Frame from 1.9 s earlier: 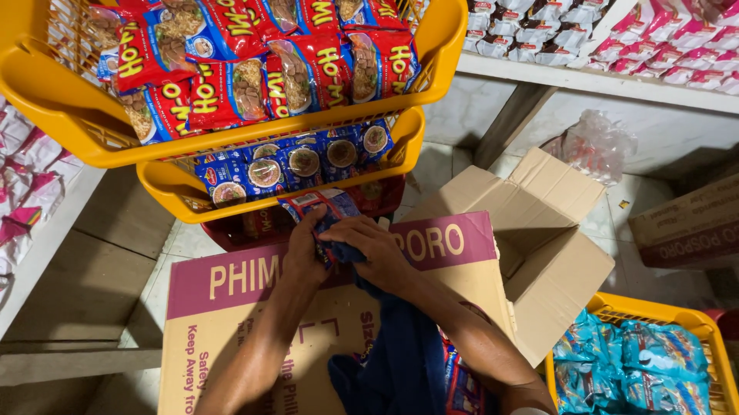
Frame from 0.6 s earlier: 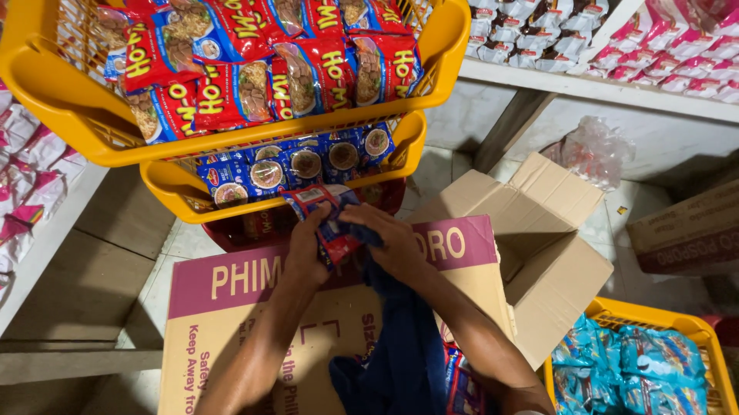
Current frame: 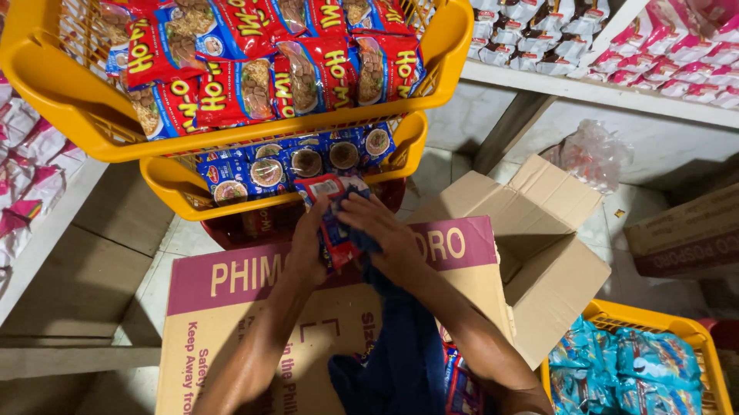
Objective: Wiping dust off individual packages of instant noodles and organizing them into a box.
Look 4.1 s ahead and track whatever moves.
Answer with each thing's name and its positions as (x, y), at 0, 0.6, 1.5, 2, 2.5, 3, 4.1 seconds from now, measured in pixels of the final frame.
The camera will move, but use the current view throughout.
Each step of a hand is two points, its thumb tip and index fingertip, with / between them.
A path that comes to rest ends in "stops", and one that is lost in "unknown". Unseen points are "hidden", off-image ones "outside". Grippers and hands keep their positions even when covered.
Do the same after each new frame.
red and blue Ho-Mi noodle packet: (334, 214) (337, 212) (357, 233) (359, 236) (350, 213) (356, 214) (343, 210)
dark blue cloth: (398, 334) (403, 317) (405, 323) (403, 325) (408, 314) (409, 314) (403, 335)
left hand: (322, 196)/(337, 200) (321, 198)/(328, 199) (340, 208)/(343, 204) (329, 200)/(344, 192) (359, 217)/(350, 214) (363, 216)/(354, 217) (319, 190)/(334, 203)
right hand: (358, 235)/(337, 213) (390, 186)/(386, 201) (376, 206)/(381, 198) (391, 198)/(387, 193) (438, 173)/(433, 165) (421, 189)/(440, 174) (372, 230)/(368, 207)

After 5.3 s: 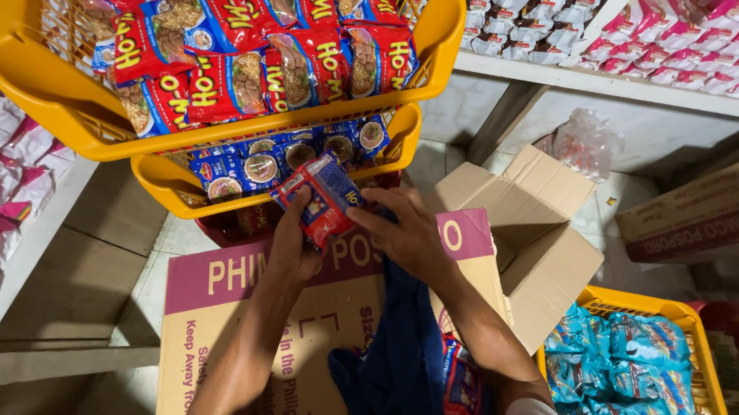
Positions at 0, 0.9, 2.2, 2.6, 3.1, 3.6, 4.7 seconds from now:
red and blue Ho-Mi noodle packet: (322, 201) (361, 221) (364, 241) (363, 246) (364, 213) (364, 217) (372, 219)
dark blue cloth: (401, 329) (411, 326) (405, 321) (405, 319) (399, 348) stops
left hand: (306, 187)/(313, 193) (377, 231)/(360, 201) (349, 215)/(368, 213) (353, 206)/(374, 194) (319, 202)/(349, 174) (323, 209)/(354, 177) (315, 218)/(368, 184)
right hand: (369, 214)/(349, 210) (384, 208)/(385, 207) (385, 200)/(392, 190) (387, 207)/(406, 193) (340, 248)/(326, 232) (344, 245)/(336, 227) (340, 235)/(338, 231)

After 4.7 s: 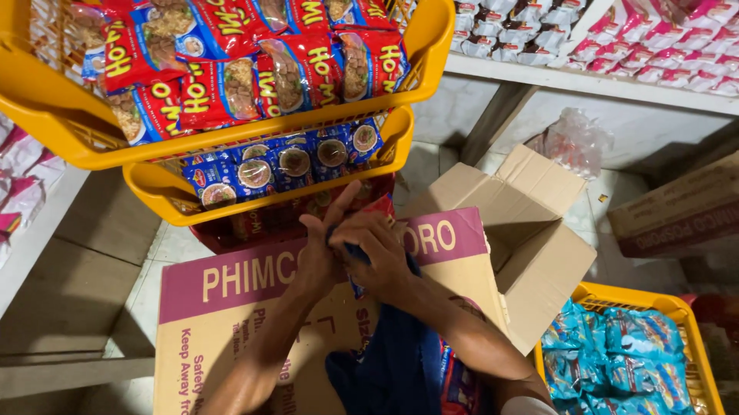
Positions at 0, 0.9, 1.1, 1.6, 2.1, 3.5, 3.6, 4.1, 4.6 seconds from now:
red and blue Ho-Mi noodle packet: (364, 221) (358, 211) (353, 177) (349, 187) (362, 213) (367, 252) (365, 250) (365, 235) (359, 235)
dark blue cloth: (390, 346) (409, 313) (411, 309) (400, 318) (411, 322) (408, 322) (410, 324) (410, 312) (411, 327)
left hand: (307, 221)/(359, 187) (325, 182)/(321, 153) (302, 176)/(304, 156) (348, 187)/(330, 153) (326, 172)/(346, 192) (349, 196)/(368, 221) (342, 194)/(361, 216) (320, 191)/(356, 170) (320, 189)/(355, 173)
right hand: (332, 237)/(330, 234) (377, 171)/(385, 160) (385, 149)/(398, 144) (340, 223)/(332, 181) (381, 191)/(382, 175) (399, 180)/(397, 165) (392, 190)/(389, 176) (414, 169)/(418, 154) (389, 187)/(393, 170)

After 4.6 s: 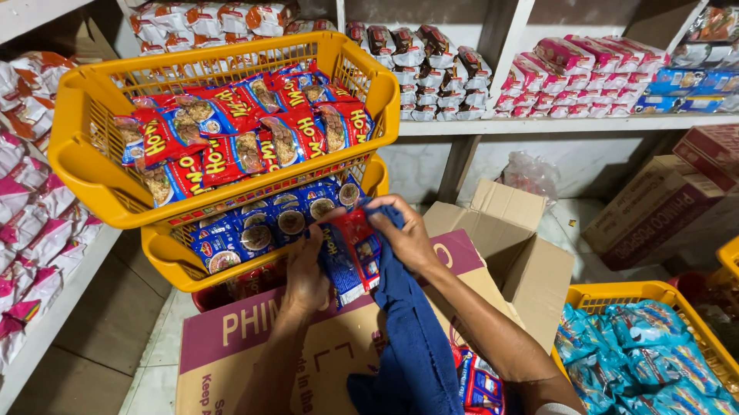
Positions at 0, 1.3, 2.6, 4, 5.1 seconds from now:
red and blue Ho-Mi noodle packet: (351, 254) (328, 225) (306, 232) (333, 199) (313, 229)
dark blue cloth: (410, 329) (410, 342) (403, 363) (402, 344) (400, 348)
left hand: (315, 220)/(340, 207) (340, 230)/(338, 241) (292, 223)/(304, 231) (311, 224)/(321, 224) (317, 221)/(326, 222)
right hand: (368, 214)/(369, 201) (369, 226)/(359, 219) (347, 291)/(315, 272) (348, 232)/(363, 216) (364, 268)/(329, 231)

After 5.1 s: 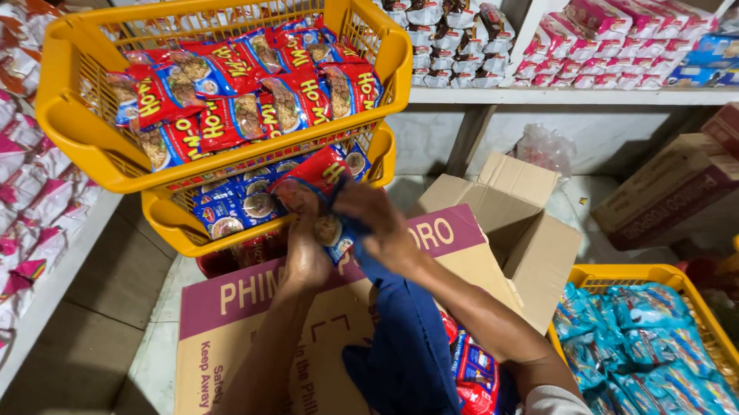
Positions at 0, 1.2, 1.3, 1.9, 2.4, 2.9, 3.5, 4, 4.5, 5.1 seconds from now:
red and blue Ho-Mi noodle packet: (315, 198) (295, 194) (297, 195) (294, 196) (304, 200) (301, 184) (307, 200) (313, 194) (302, 200) (310, 186)
dark blue cloth: (404, 329) (405, 328) (404, 335) (401, 340) (399, 318) (392, 302) (387, 281) (364, 259) (366, 265) (377, 258)
left hand: (320, 190)/(330, 191) (291, 192)/(299, 186) (290, 192)/(302, 188) (287, 184)/(307, 197) (304, 202)/(304, 199) (309, 196)/(286, 186) (314, 234)/(303, 213) (311, 223)/(300, 204) (296, 222)/(294, 210) (308, 214)/(302, 196)
right hand: (370, 244)/(333, 202) (368, 247)/(339, 209) (354, 262)/(326, 243) (343, 286)/(304, 262) (368, 184)/(357, 174) (346, 216)/(339, 224) (337, 223)/(336, 200) (347, 209)/(342, 197) (337, 222)/(334, 205) (336, 221)/(340, 184)

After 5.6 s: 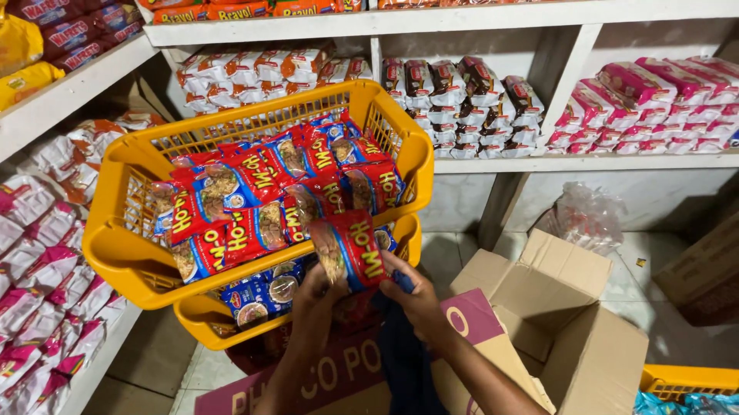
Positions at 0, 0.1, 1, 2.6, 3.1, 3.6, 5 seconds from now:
dark blue cloth: (404, 352) (406, 349) (422, 384) (397, 339) (390, 330) (400, 305) (385, 350)
left hand: (342, 288)/(340, 263) (345, 273)/(341, 247) (405, 331)/(412, 328) unknown
right hand: (382, 286)/(382, 254) (390, 278)/(389, 246) (394, 290)/(393, 267) (396, 332)/(392, 312) (383, 309)/(377, 292) (402, 275)/(396, 276) (384, 309)/(387, 307)

